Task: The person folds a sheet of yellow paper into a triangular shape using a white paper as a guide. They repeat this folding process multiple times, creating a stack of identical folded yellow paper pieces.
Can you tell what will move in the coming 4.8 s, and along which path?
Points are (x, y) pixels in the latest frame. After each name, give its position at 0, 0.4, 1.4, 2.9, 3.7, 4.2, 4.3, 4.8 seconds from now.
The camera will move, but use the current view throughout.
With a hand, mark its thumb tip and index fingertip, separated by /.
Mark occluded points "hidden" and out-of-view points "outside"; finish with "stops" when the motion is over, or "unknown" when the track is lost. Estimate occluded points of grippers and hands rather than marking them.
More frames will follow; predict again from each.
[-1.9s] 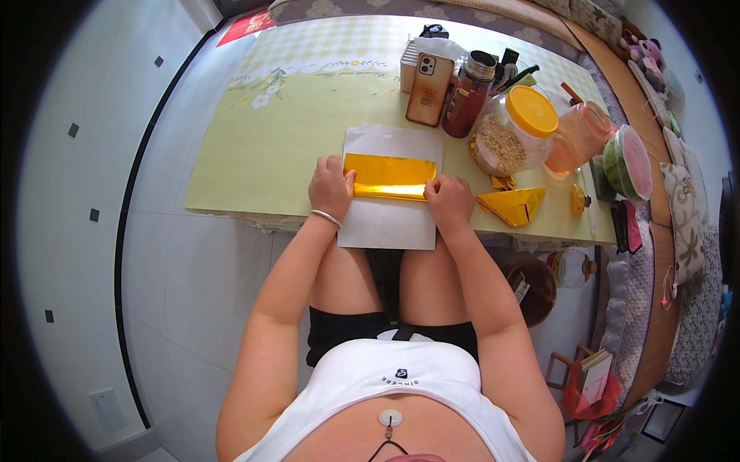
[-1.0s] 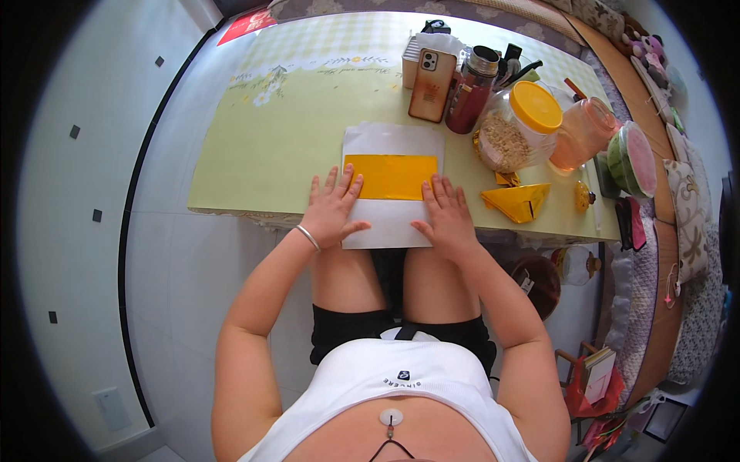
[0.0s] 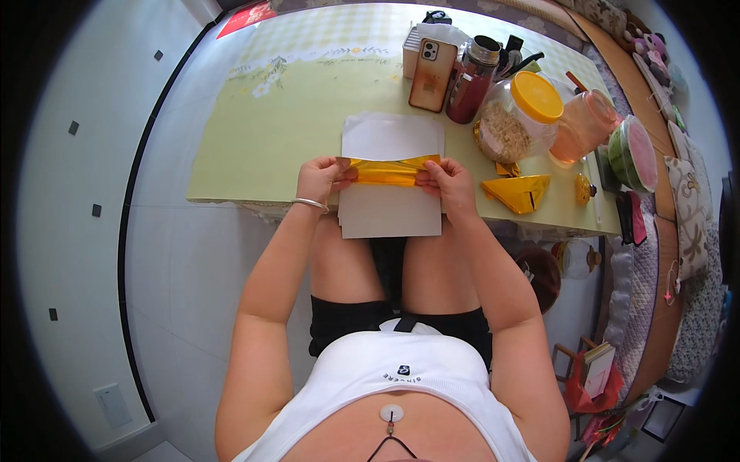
gold foil paper sheet: (388, 171) (390, 176) (388, 177) (396, 199) (398, 200) (395, 199) (398, 197) (390, 196)
left hand: (346, 162)/(347, 161) (348, 166)/(345, 165) (343, 169)/(342, 173) (355, 206)/(346, 206) (353, 216)/(380, 199) (363, 220)/(359, 198) (366, 216)/(362, 202) (372, 199)/(379, 191)
right hand: (430, 160)/(428, 166) (427, 167)/(430, 175) (431, 162)/(434, 169) (438, 190)/(448, 194) (418, 222)/(419, 187) (440, 204)/(432, 185) (440, 201)/(433, 184) (414, 208)/(408, 192)

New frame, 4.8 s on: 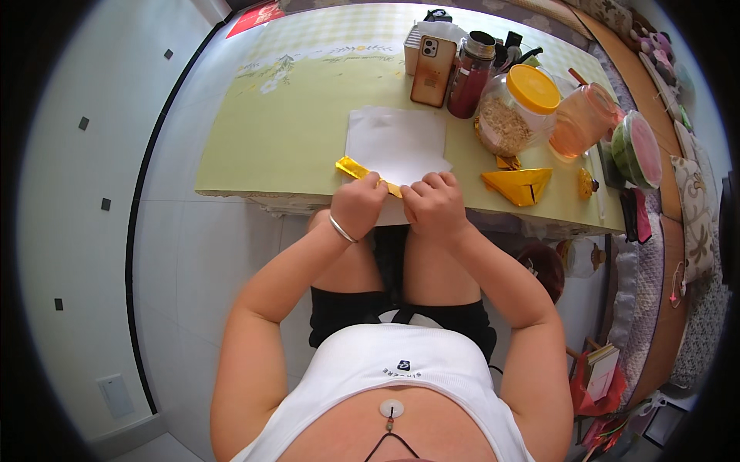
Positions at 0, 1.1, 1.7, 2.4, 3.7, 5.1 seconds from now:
gold foil paper sheet: (390, 187) (394, 171) (396, 176) (404, 177) (397, 177) (384, 165)
left hand: (373, 190)/(380, 183) (376, 208)/(369, 194) (368, 177)/(364, 175) (408, 219)/(398, 176) (363, 194)/(367, 173) (381, 183)/(372, 186)
right hand: (413, 199)/(407, 184) (415, 206)/(416, 203) (421, 171)/(431, 174) (428, 164)/(438, 165) (435, 196)/(428, 178) (386, 219)/(391, 176)

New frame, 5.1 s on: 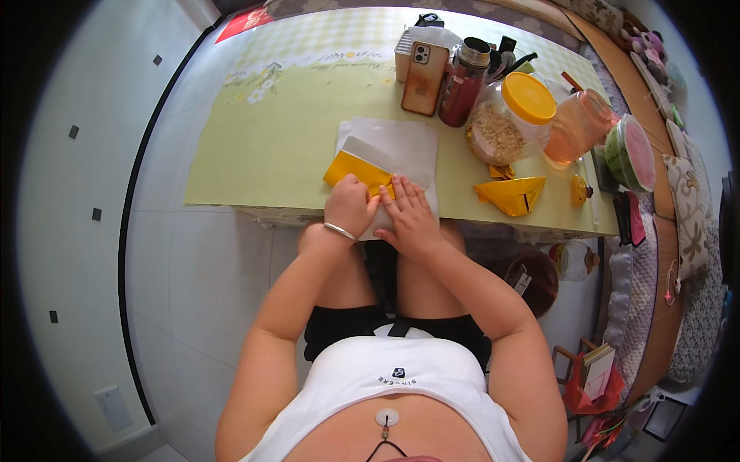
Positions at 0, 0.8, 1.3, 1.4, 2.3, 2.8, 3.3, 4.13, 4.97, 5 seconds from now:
gold foil paper sheet: (376, 177) (380, 184) (378, 187) (378, 187) (377, 185) (374, 186) (378, 186) (382, 190) stops
left hand: (372, 195)/(364, 198) (359, 217)/(367, 207) (352, 195)/(344, 197) (352, 194)/(344, 196) (354, 212)/(354, 199) (362, 221)/(371, 200) (356, 189)/(344, 178) (368, 212)/(367, 185) (364, 208)/(366, 189) (363, 206)/(365, 190)
right hand: (378, 231)/(383, 188) (397, 212)/(394, 200) (380, 204)/(389, 203) (380, 202)/(386, 196) (380, 202)/(370, 183) (398, 177)/(391, 157) (392, 166)/(369, 152) (389, 208)/(378, 177) (419, 198)/(406, 164) (419, 196)/(406, 163)

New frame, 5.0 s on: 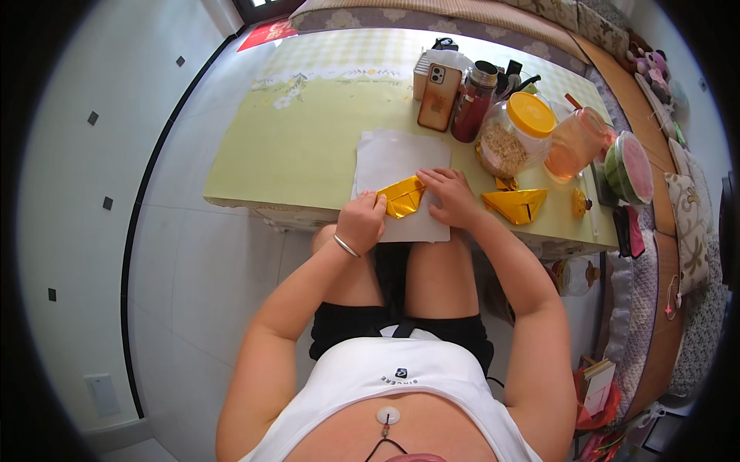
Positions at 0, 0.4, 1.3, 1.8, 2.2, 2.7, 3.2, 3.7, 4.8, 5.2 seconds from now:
gold foil paper sheet: (401, 196) (378, 168) (403, 179) (400, 188) (399, 195) (396, 197) (398, 202) (400, 201) (417, 213) (435, 221)
left hand: (378, 211)/(381, 196) (357, 185)/(350, 181) (362, 193)/(358, 188) (364, 198)/(361, 191) (365, 206)/(364, 198) (362, 207)/(361, 200) (358, 202)/(363, 203) (361, 201)/(364, 203) (382, 209)/(384, 207) (406, 213)/(408, 207)
right hand: (430, 203)/(420, 172) (420, 175)/(421, 172) (443, 187)/(441, 182) (446, 198)/(441, 192) (446, 197)/(434, 194) (438, 207)/(432, 199) (436, 213)/(432, 211) (440, 210)/(434, 211) (454, 230)/(451, 230) (474, 234)/(474, 231)

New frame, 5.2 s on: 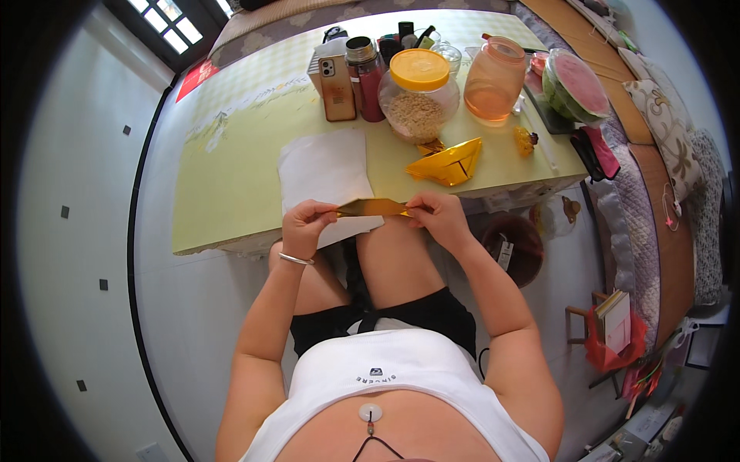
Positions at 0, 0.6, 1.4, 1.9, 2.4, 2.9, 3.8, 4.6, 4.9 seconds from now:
gold foil paper sheet: (372, 208) (445, 166) (448, 166) (438, 167) (463, 165) stops
left hand: (334, 211)/(334, 205) (410, 180)/(416, 165) (408, 191)/(415, 171) (375, 197)/(370, 165) (334, 243)/(319, 204) (326, 241)/(323, 228) (313, 207)/(307, 212) (294, 201)/(291, 208) (294, 199)/(291, 206)
right hand: (411, 210)/(410, 207) (480, 151)/(472, 142) (484, 161)/(468, 151) (451, 174)/(445, 153) (420, 193)/(409, 169) (375, 226)/(362, 206) (369, 177)/(370, 182) (358, 161)/(371, 166) (359, 161)/(371, 166)

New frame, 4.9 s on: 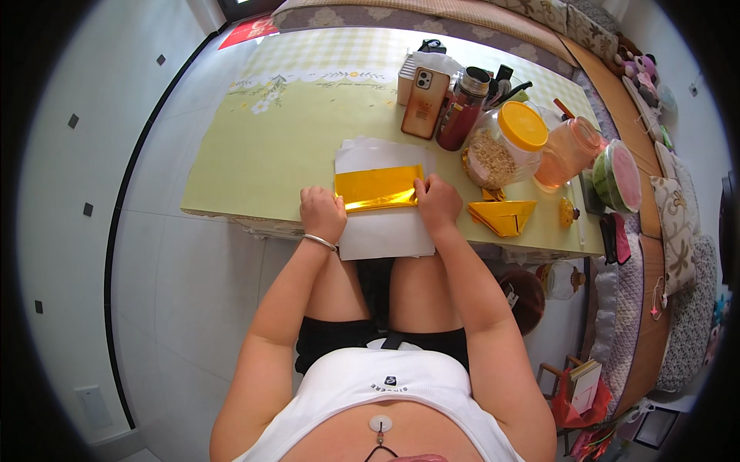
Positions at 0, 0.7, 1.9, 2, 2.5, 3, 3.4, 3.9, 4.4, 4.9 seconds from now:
gold foil paper sheet: (379, 188) (378, 187) (374, 191) (374, 190) (375, 192) (376, 197) (380, 204) (379, 211) stops
left hand: (338, 197)/(333, 204) (340, 195)/(333, 199) (340, 192)/(338, 170) (342, 192)/(337, 170) (335, 191)/(337, 180) (339, 188)/(339, 193) (342, 194)/(339, 201) (342, 203)/(331, 205) (343, 209)/(333, 209) (357, 217)/(382, 212)
right hand: (417, 181)/(427, 190) (419, 182)/(427, 188) (403, 197)/(412, 170) (404, 192)/(415, 168) (411, 183)/(413, 172) (418, 179)/(417, 185) (418, 194)/(422, 200) (416, 214)/(423, 218) (417, 215)/(425, 218) (392, 224)/(396, 198)

